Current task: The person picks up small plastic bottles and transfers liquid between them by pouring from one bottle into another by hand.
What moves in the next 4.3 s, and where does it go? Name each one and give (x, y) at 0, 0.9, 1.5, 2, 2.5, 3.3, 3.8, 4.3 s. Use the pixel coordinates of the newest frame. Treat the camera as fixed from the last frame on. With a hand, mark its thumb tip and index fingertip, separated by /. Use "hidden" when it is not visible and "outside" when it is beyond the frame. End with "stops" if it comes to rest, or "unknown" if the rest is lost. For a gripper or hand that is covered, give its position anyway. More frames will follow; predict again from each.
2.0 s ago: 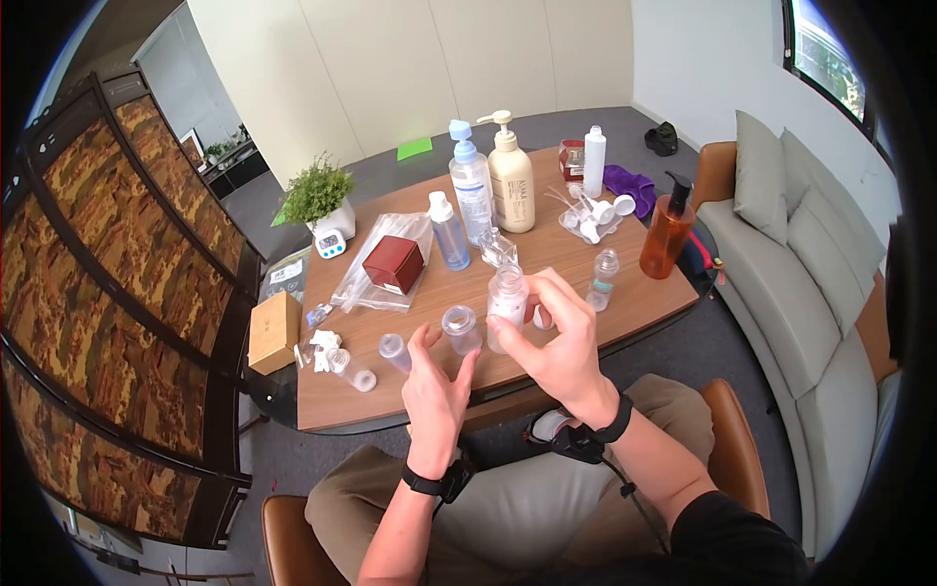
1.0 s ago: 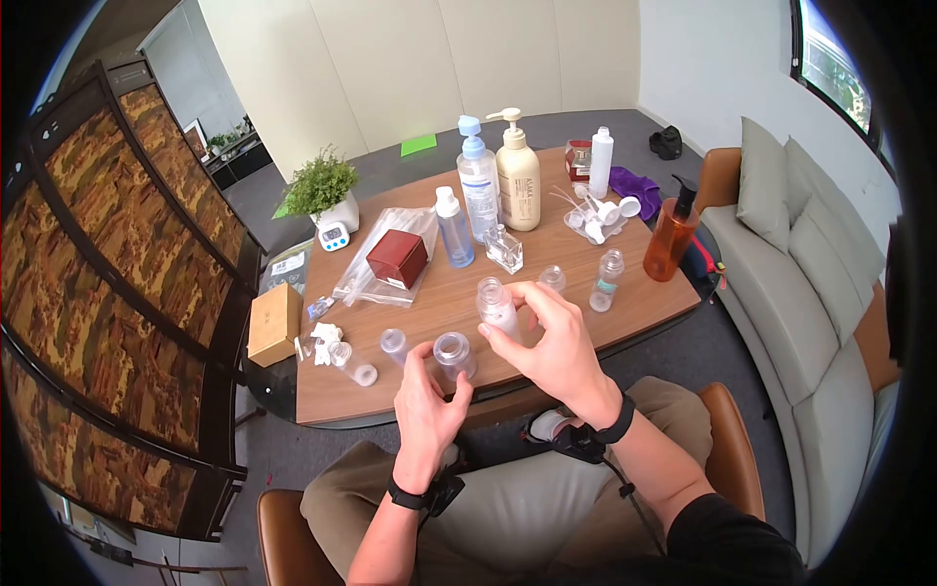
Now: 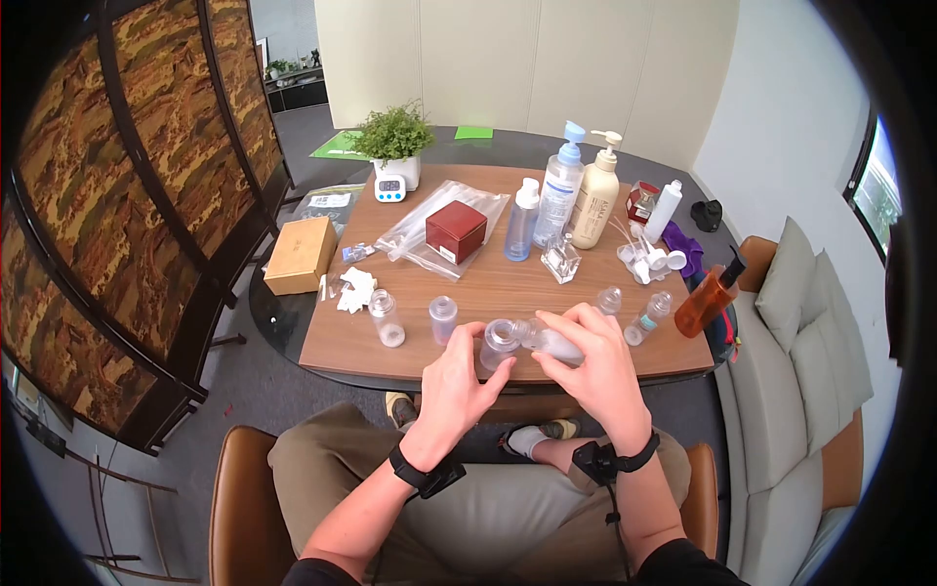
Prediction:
clear plastic bottle: (552, 343) (546, 332) (548, 326) (549, 324) (552, 323) (554, 320) stops
right hand: (541, 358)/(542, 318) (548, 348)/(540, 308) (552, 345)/(539, 306) (551, 340)/(533, 305) stops

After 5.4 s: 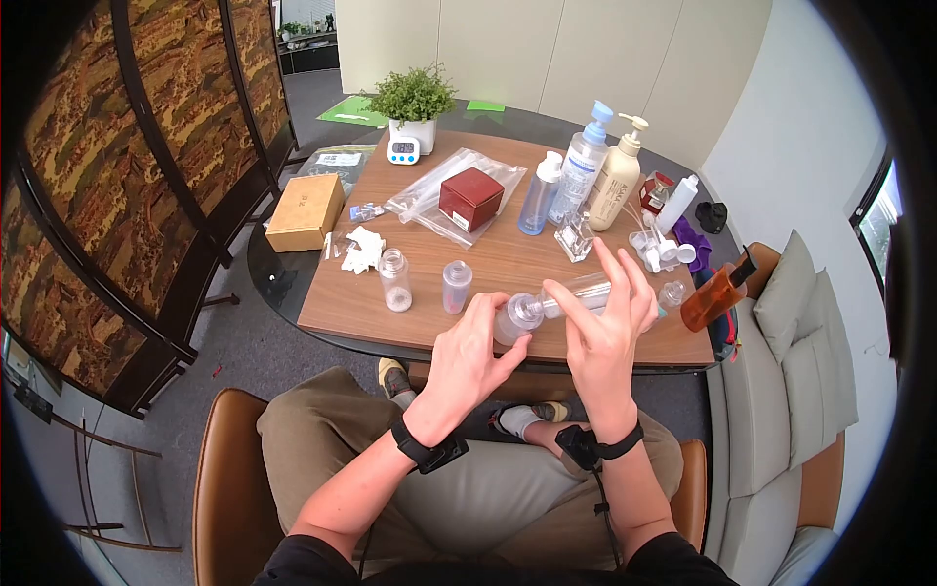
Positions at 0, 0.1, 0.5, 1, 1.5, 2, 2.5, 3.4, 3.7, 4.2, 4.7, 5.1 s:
clear plastic bottle: (583, 296) (584, 296) (574, 295) (569, 295) (553, 291) stops
wide translucent plastic bottle: (518, 319) (518, 319) (515, 319) (514, 325) (518, 331) (519, 331) (518, 333) (702, 302) (738, 299) (742, 305) (628, 332) (582, 331)
frosted plastic bottle: (620, 292) (620, 292) (620, 292) (620, 292) (620, 292) (620, 292) (620, 292) (620, 292) (620, 292) (614, 325) (512, 379) (504, 362)
left hand: (525, 338)/(505, 300) (525, 338)/(505, 300) (523, 337)/(503, 299) (524, 343)/(500, 301) (530, 350)/(507, 305) (528, 350)/(507, 307) (530, 356)/(506, 308) (572, 383)/(580, 341) (616, 344)/(623, 294) (631, 330)/(617, 303) (527, 398)/(520, 360) (514, 377)/(503, 341)
right hand: (575, 313)/(552, 285) (575, 313)/(553, 284) (564, 312)/(575, 273) (555, 305)/(578, 277) (543, 307)/(560, 282) (623, 290)/(655, 260) (627, 303)/(635, 284) (688, 319)/(693, 283) (733, 307)/(736, 282) (738, 317)/(740, 286) (612, 361)/(623, 310) (565, 362)/(571, 306)

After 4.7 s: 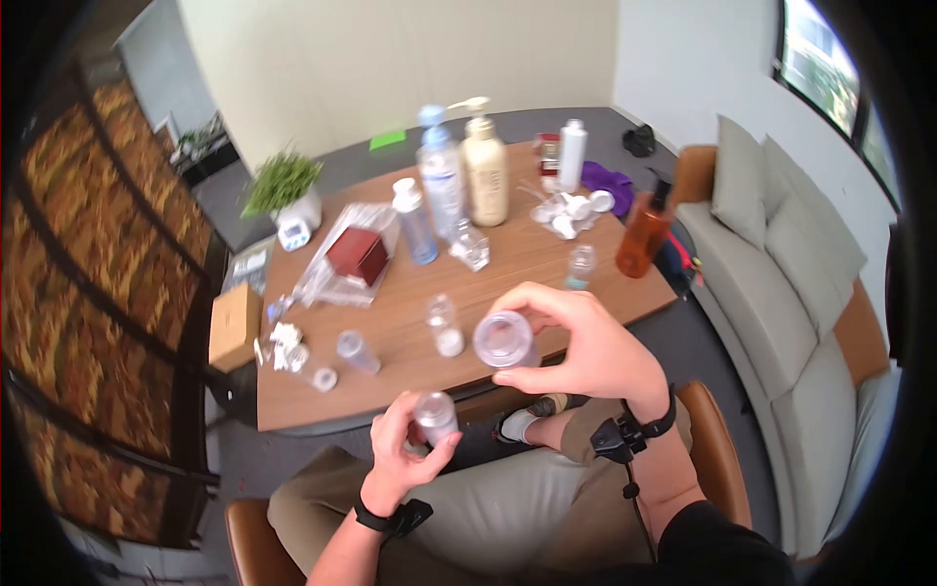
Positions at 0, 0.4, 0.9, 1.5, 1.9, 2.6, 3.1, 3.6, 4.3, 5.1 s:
wide translucent plastic bottle: (508, 343) (461, 359) stops
frosted plastic bottle: (433, 419) (418, 408) (429, 408) (424, 410) (424, 409) (426, 409) stops
left hand: (460, 430)/(434, 399) (434, 417)/(407, 390) (448, 420)/(417, 388) stops
right hand: (502, 379)/(493, 323) (461, 393)/(440, 340) (463, 391)/(433, 341) (469, 386)/(426, 341) (473, 383)/(424, 343) (480, 383)/(424, 346) (484, 382)/(426, 346) stops

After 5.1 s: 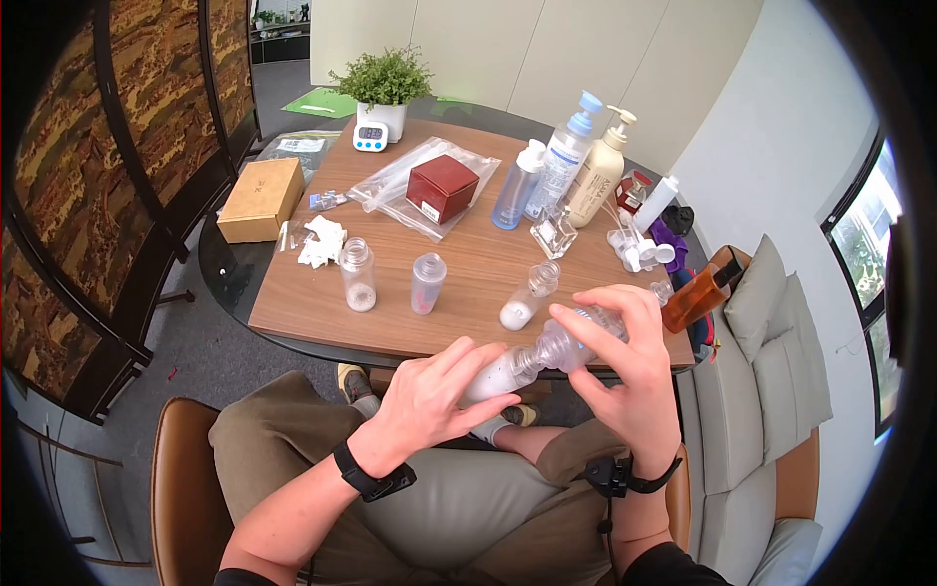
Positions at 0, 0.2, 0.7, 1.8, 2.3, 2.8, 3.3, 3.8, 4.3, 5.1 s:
wide translucent plastic bottle: (575, 338) (576, 339) (575, 339) (578, 337) (578, 337) (579, 338) (579, 338) (577, 344) (616, 301) (583, 314)
frosted plastic bottle: (501, 375) (501, 375) (502, 374) (504, 373) (504, 374) (505, 373) (504, 373) (506, 376) (504, 383) (537, 407)

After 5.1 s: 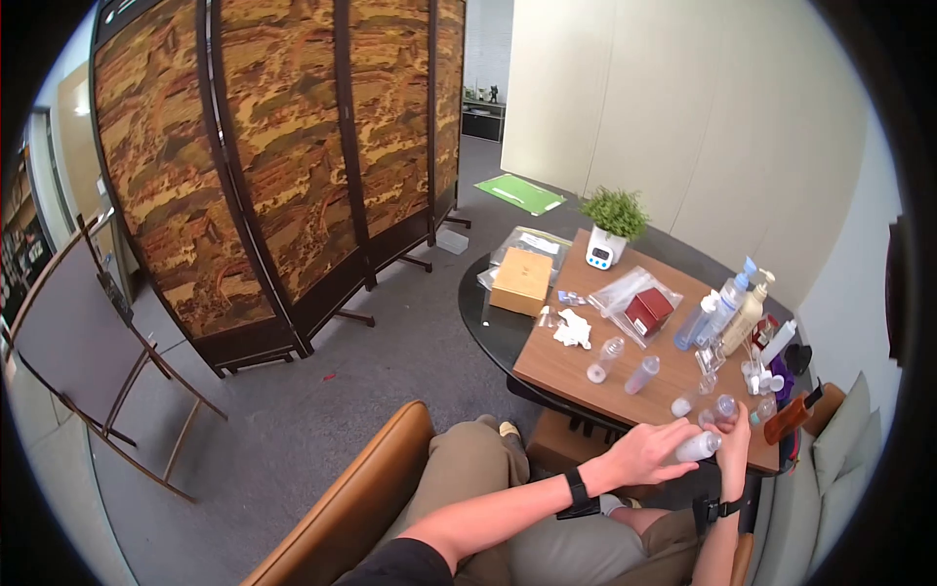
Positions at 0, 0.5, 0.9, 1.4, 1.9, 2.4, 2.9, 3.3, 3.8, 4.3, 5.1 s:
frosted plastic bottle: (697, 448) (707, 464) (692, 443) (668, 426) (660, 409) (660, 413) (713, 424) (796, 433) (797, 435) (790, 428) (705, 398)
small clear bottle with teal label: (761, 412) (761, 412) (761, 412) (761, 412) (761, 412) (761, 412) (761, 412) (761, 412) (761, 412) (746, 445) (643, 395)
left hand: (691, 466)/(698, 430) (703, 482)/(711, 449) (695, 461)/(702, 426) (674, 440)/(673, 409) (667, 423)/(663, 392) (665, 430)/(663, 394) (700, 445)/(702, 409) (744, 467)/(752, 419) (754, 432)/(751, 396) (745, 455)/(745, 426) (649, 408)/(645, 375)
right hand: (710, 427)/(731, 403) (777, 424)/(782, 418) (780, 402)/(798, 392) (743, 407)/(763, 400) (747, 411)/(754, 407) (764, 414)/(776, 404) (724, 439)/(728, 415) (794, 433)/(799, 416) (796, 433)/(801, 423) (787, 425)/(797, 413) (692, 409)/(707, 379)

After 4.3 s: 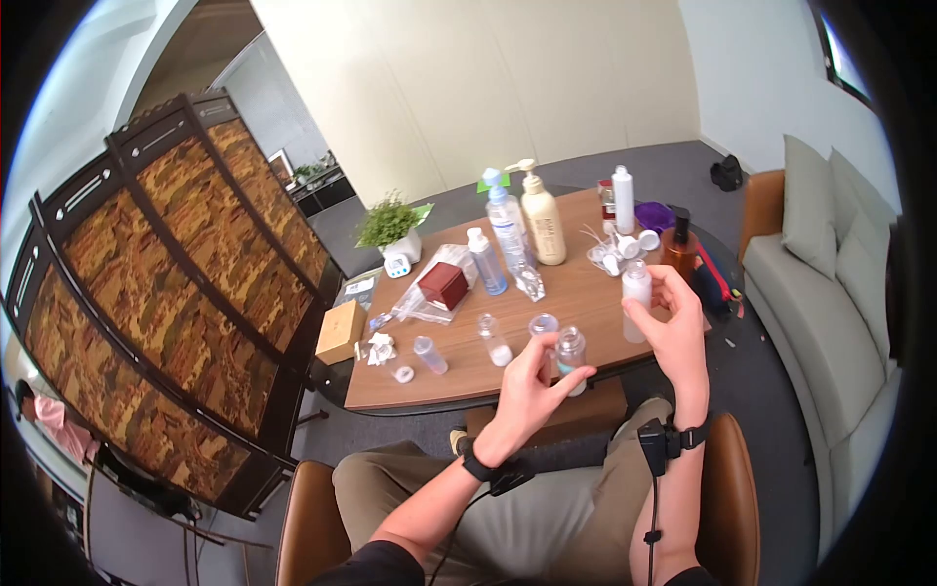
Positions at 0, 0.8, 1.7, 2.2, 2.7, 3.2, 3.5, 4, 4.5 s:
frosted plastic bottle: (637, 300) (424, 362) (427, 358) (429, 358) stops
small clear bottle with teal label: (570, 360) (387, 386) (414, 391) (418, 393) stops
left hand: (587, 367)/(559, 339) (406, 392)/(387, 367) (434, 399)/(415, 372) (436, 401)/(419, 373) (438, 403)/(421, 372) (439, 403)/(421, 374) stops
right hand: (623, 302)/(636, 276) (419, 379)/(417, 345) (431, 377)/(414, 345) (441, 371)/(414, 344) (442, 368)/(416, 346) (448, 372)/(417, 350) stops

